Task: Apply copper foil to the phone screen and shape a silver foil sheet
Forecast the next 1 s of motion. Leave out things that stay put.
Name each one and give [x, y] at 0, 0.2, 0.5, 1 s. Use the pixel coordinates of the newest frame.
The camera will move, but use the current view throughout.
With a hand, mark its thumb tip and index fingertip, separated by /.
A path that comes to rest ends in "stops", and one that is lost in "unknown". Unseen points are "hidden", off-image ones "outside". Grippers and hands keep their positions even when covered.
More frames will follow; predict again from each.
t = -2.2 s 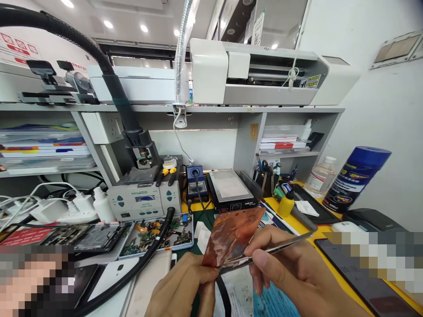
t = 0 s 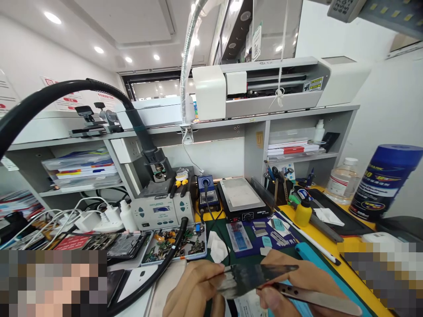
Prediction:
phone screen with copper foil backing: hidden hidden [246, 274] [212, 232]
metal tweezers: hidden hidden [296, 290] [295, 241]

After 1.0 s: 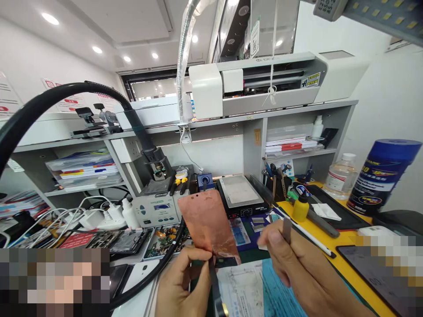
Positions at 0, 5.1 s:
phone screen with copper foil backing: [210, 227] [248, 230]
metal tweezers: [286, 234] [268, 251]
right hand: [270, 234]/[262, 251] [240, 254]/[246, 287]

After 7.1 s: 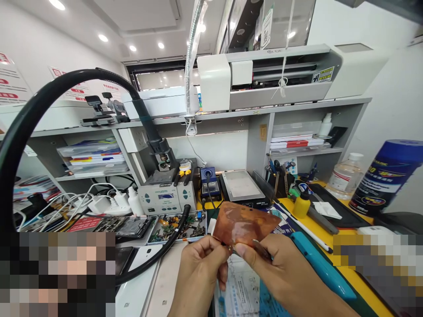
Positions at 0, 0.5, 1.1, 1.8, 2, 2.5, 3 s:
phone screen with copper foil backing: [242, 227] [244, 223] [245, 222] [245, 221] [246, 221] [245, 217] [246, 226]
metal tweezers: [262, 252] [264, 245] [265, 242] [268, 237] [268, 237] [268, 234] [268, 224]
left hand: [230, 247]/[223, 265] [232, 249]/[224, 265] [236, 251]/[227, 266] [239, 252]/[230, 266] [239, 252]/[230, 265] [243, 245]/[240, 261] [234, 249]/[236, 250]
right hand: [238, 244]/[260, 271] [240, 240]/[265, 264] [243, 241]/[264, 262] [246, 240]/[259, 262] [245, 239]/[258, 263] [247, 239]/[265, 264] [245, 239]/[268, 254]

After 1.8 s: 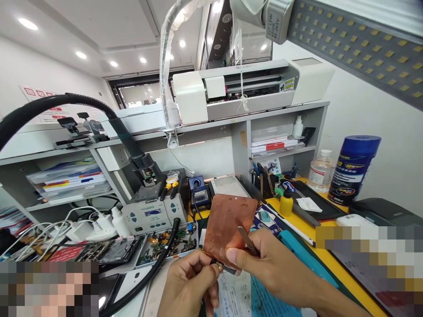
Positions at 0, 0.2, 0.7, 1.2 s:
metal tweezers: [249, 242] [249, 242] [249, 239] [248, 229]
left hand: [224, 262]/[216, 278] [224, 261]/[216, 277] [226, 254]/[226, 271] [217, 260]/[221, 260]
right hand: [229, 248]/[242, 268] [227, 248]/[241, 270] [229, 248]/[247, 270] [229, 247]/[251, 259]

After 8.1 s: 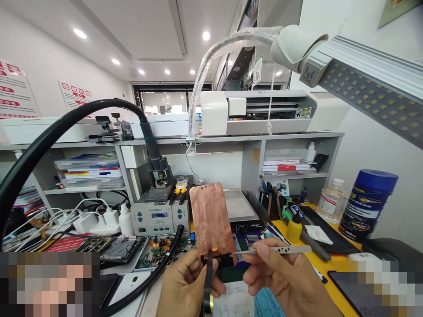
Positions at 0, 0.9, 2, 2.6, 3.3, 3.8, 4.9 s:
phone screen with copper foil backing: [213, 222] [244, 293] [238, 298] [237, 296] [237, 298] [237, 300] [238, 292]
metal tweezers: [271, 250] [285, 254] [267, 269] [268, 272] [270, 286] [268, 280] [268, 289]
left hand: [222, 256]/[222, 257] [224, 315]/[233, 299] [221, 276]/[219, 292] [217, 272]/[218, 288] [218, 284]/[218, 297] [218, 288]/[211, 300] outside
right hand: [258, 244]/[253, 254] [256, 238]/[269, 273] [238, 259]/[255, 293] [238, 265]/[252, 293] [238, 289]/[254, 305] [242, 289]/[249, 299] [242, 306]/[259, 313]

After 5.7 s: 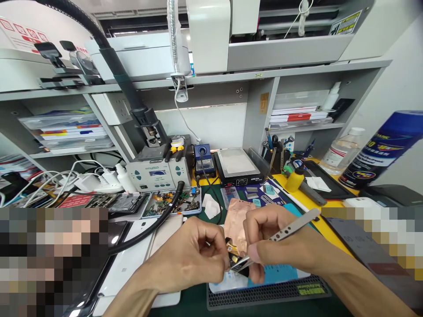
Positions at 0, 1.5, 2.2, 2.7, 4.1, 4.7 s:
phone screen with copper foil backing: [237, 234] [238, 238] [240, 238] [245, 244] [245, 237] [247, 238]
metal tweezers: [276, 238] [276, 214] [292, 213] [275, 215] [269, 213] [265, 214]
left hand: [220, 271]/[223, 272] [222, 228]/[218, 241] [218, 227]/[225, 231] [218, 228]/[226, 230] [229, 231]/[232, 247] [243, 242]/[236, 259]
right hand: [246, 256]/[260, 252] [248, 216]/[259, 221] [251, 201]/[258, 231] [233, 225]/[229, 232] [244, 242]/[250, 243] [256, 255]/[257, 251]

